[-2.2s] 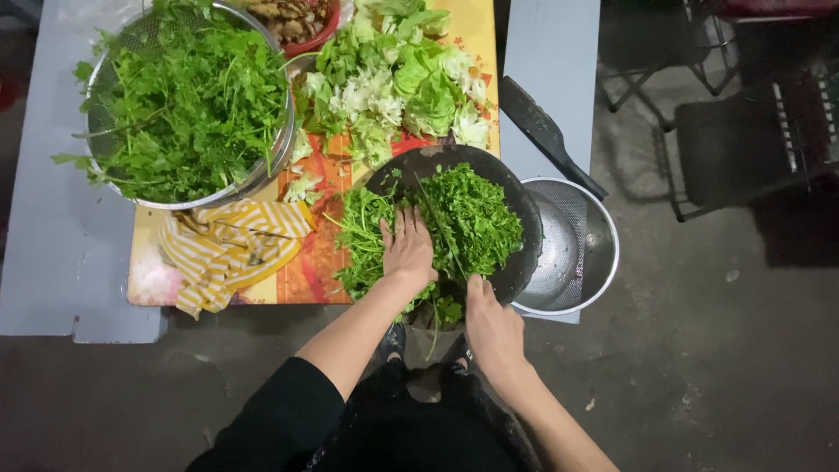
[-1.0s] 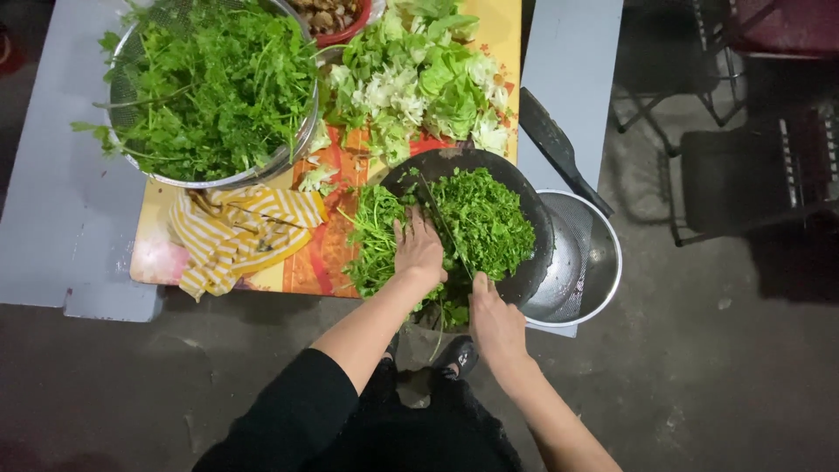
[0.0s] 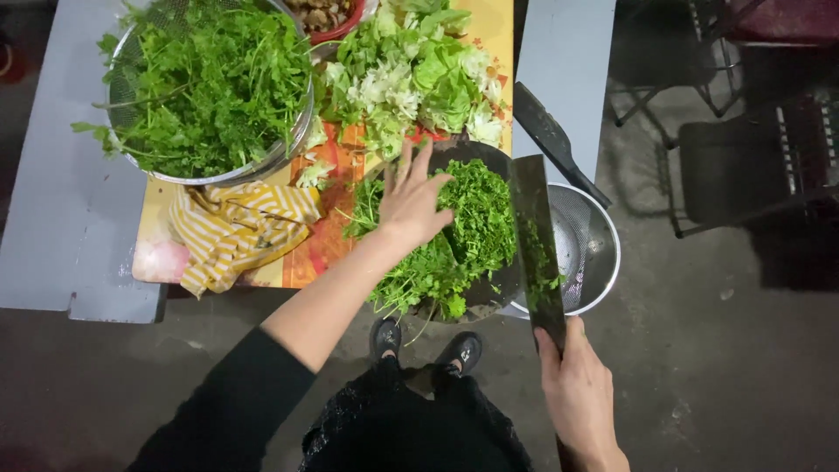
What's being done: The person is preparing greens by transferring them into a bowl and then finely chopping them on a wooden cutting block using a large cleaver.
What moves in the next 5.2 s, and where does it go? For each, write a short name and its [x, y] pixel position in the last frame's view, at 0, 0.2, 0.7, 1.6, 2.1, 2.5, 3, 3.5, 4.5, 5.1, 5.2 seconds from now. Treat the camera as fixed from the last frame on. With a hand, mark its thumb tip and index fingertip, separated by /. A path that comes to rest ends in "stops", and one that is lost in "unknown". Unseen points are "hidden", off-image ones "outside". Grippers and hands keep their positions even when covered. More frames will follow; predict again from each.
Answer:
large cleaver with wooden handle: [541, 262] [541, 265] [518, 262] [514, 273] [502, 273] [496, 272] [465, 289] [438, 232] [431, 231] [433, 264] [426, 249]
left hand: [448, 226]/[452, 185] [444, 204]/[454, 214] [440, 261]/[406, 183] [486, 290]/[423, 205] [468, 285]/[422, 206] [435, 272]/[416, 193] [429, 242]/[413, 198] [435, 266]/[413, 207] [428, 270]/[403, 212] [405, 274]/[394, 210] [421, 279]/[394, 214]
right hand: [542, 336]/[556, 344] [543, 340]/[556, 338] [526, 337]/[548, 350] [529, 348]/[541, 350] [519, 345]/[537, 352] [513, 347]/[523, 339] [491, 370]/[494, 359] [459, 287]/[467, 267] [454, 287]/[461, 273] [476, 320]/[471, 304] [462, 302]/[458, 280]

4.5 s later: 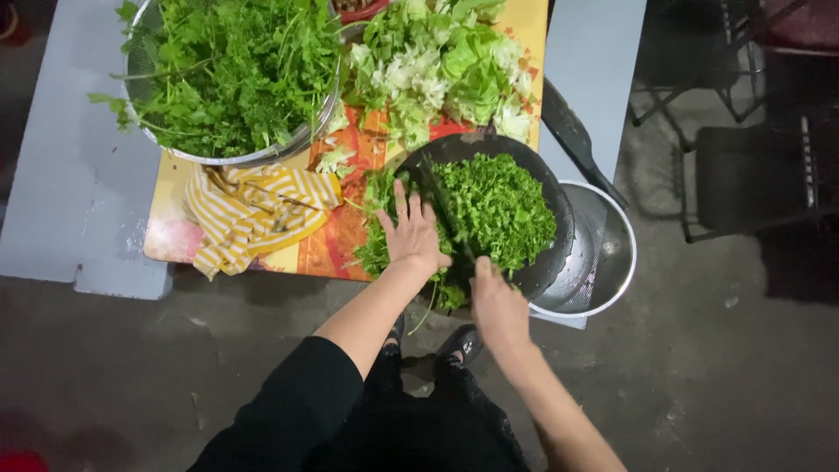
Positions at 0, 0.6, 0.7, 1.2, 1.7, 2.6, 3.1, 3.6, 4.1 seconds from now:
large cleaver with wooden handle: [454, 228] [454, 262] [447, 246] [458, 276] [437, 242] [470, 242] [470, 280] [452, 233] [454, 263]
left hand: [446, 267]/[424, 206] [423, 270]/[414, 203] [438, 276]/[415, 208] [436, 264]/[409, 208] [434, 277]/[409, 219] [446, 254]/[425, 210] [418, 256]/[418, 198] [416, 250]/[421, 207] [416, 252]/[411, 202]
right hand: [474, 287]/[481, 273] [496, 321]/[491, 305] [481, 302]/[479, 280] [490, 336]/[500, 327] [462, 291]/[466, 273] [491, 294]/[501, 277] [511, 351]/[511, 333] [473, 283]/[482, 272] [491, 318]/[489, 305]

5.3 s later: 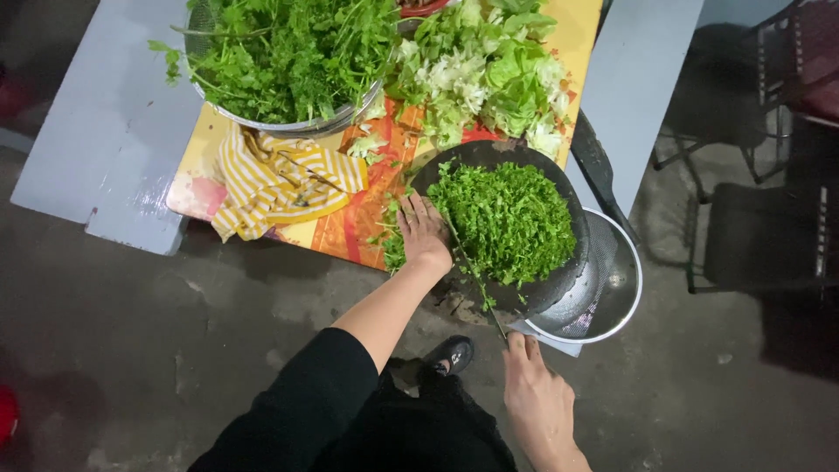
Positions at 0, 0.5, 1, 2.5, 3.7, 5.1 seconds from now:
large cleaver with wooden handle: [478, 286] [456, 246] [471, 278] [463, 231] [469, 276] [464, 268]
left hand: [426, 259]/[427, 202] [429, 259]/[428, 207] [430, 259]/[416, 209] [433, 234]/[431, 231] [422, 243]/[411, 203] [425, 250]/[418, 219]
right hand: [504, 358]/[518, 348] [484, 291]/[487, 277] [502, 342]/[508, 326] [483, 284]/[497, 270] [497, 325]/[502, 311] [496, 321]/[505, 310]

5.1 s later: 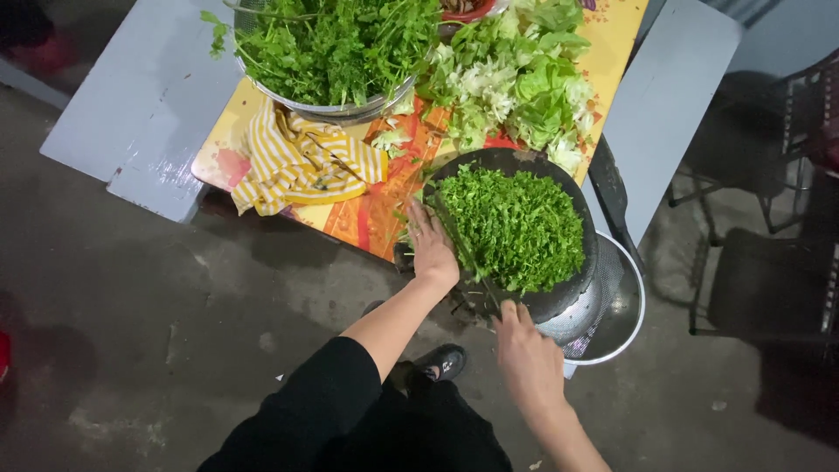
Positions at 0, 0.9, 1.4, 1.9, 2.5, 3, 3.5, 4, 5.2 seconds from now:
large cleaver with wooden handle: [472, 266] [457, 252] [467, 259] [457, 249] [452, 243] [451, 245] [450, 246] [453, 249] [487, 246]
left hand: [435, 246]/[432, 215] [430, 255]/[427, 215] [439, 265]/[428, 210] [438, 256]/[437, 236] [434, 254]/[434, 243] [434, 247]/[432, 246] [428, 253]/[433, 243] [426, 249]/[433, 242] [435, 281]/[453, 267]
right hand: [497, 322]/[507, 313] [477, 301]/[483, 291] [489, 315]/[505, 314] [476, 303]/[488, 291] [470, 297]/[483, 284] [468, 297]/[482, 285] [466, 295]/[479, 286] [469, 298]/[483, 291] [510, 310]/[526, 319]

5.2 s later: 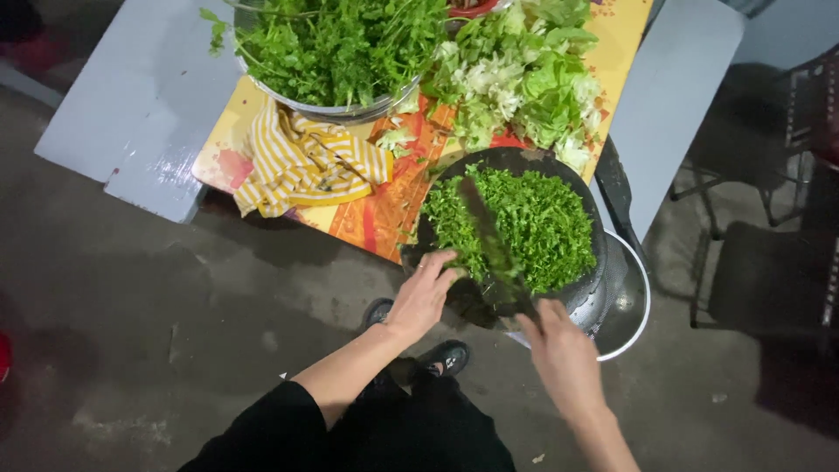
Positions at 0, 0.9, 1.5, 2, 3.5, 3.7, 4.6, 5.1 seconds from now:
large cleaver with wooden handle: [496, 253] [537, 267] [557, 288] [547, 281] [529, 93] [525, 78] [544, 92] [544, 92]
perforated metal colander: [585, 295] [585, 295] [585, 295] [585, 295] [585, 295] [585, 295] [582, 300] [659, 277]
left hand: [443, 287]/[460, 273] [408, 216]/[406, 210] [535, 292]/[570, 222] [540, 270]/[579, 258] [519, 243]/[503, 210] [487, 249]/[451, 220] [469, 176]/[446, 180] [562, 349]/[519, 384]
right hand: [519, 318]/[536, 327] [567, 345]/[583, 344] [601, 334]/[614, 312] [585, 333]/[609, 304] [588, 135]/[590, 107] [555, 126]/[554, 109] [625, 269]/[626, 254] [632, 180]/[612, 188]

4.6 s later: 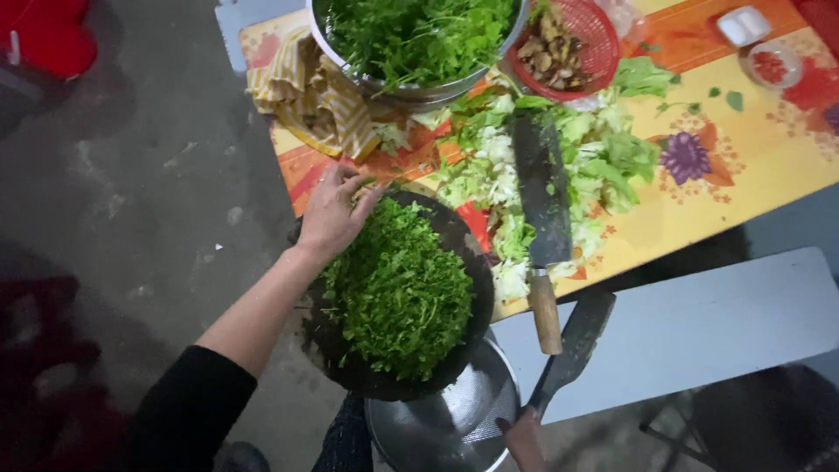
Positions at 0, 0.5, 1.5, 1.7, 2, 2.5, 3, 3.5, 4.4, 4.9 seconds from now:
pile of chopped green herbs: [397, 288] [397, 288] [397, 296] [395, 297] [394, 299] [399, 328] [397, 339] [405, 377] [402, 406] [405, 441]
perforated metal colander: [443, 406] [422, 419] [455, 420] [450, 418] [441, 424] [439, 447] [434, 452] [410, 450] [401, 460] [410, 458]
left hand: [379, 191]/[371, 182] [339, 408]/[285, 399] [390, 466]/[384, 457] [385, 470]/[378, 458] outside/[376, 471] outside outside outside/[351, 470] outside outside
right hand: [500, 419]/[518, 410] [486, 318]/[469, 310] [372, 229]/[360, 225] [391, 243]/[377, 237] [413, 266]/[403, 257] [446, 357]/[435, 347] [415, 422]/[413, 403] [306, 281]/[305, 254] [348, 374]/[356, 341] [361, 408]/[367, 386]

